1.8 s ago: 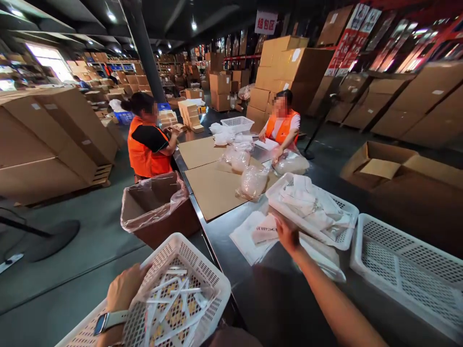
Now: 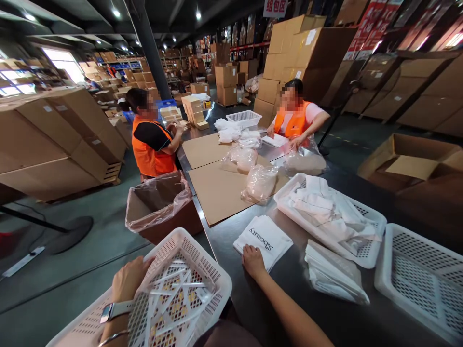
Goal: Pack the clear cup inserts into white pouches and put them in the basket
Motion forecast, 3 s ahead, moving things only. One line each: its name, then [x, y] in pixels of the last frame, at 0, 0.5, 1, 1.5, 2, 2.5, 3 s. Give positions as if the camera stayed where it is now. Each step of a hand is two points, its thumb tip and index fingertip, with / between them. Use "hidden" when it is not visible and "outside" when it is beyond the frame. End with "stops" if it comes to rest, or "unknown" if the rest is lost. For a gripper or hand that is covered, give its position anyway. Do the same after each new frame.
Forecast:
white pouch with black logo: [266, 241] [268, 238] [274, 238] [280, 239] [280, 253] [281, 251] [278, 245]
white perforated basket with wrapped straws: [158, 302] [151, 310] [151, 314] [152, 312] [152, 312] [162, 295] [163, 295]
right hand: [245, 254]/[242, 249] [250, 244]/[254, 250] unknown

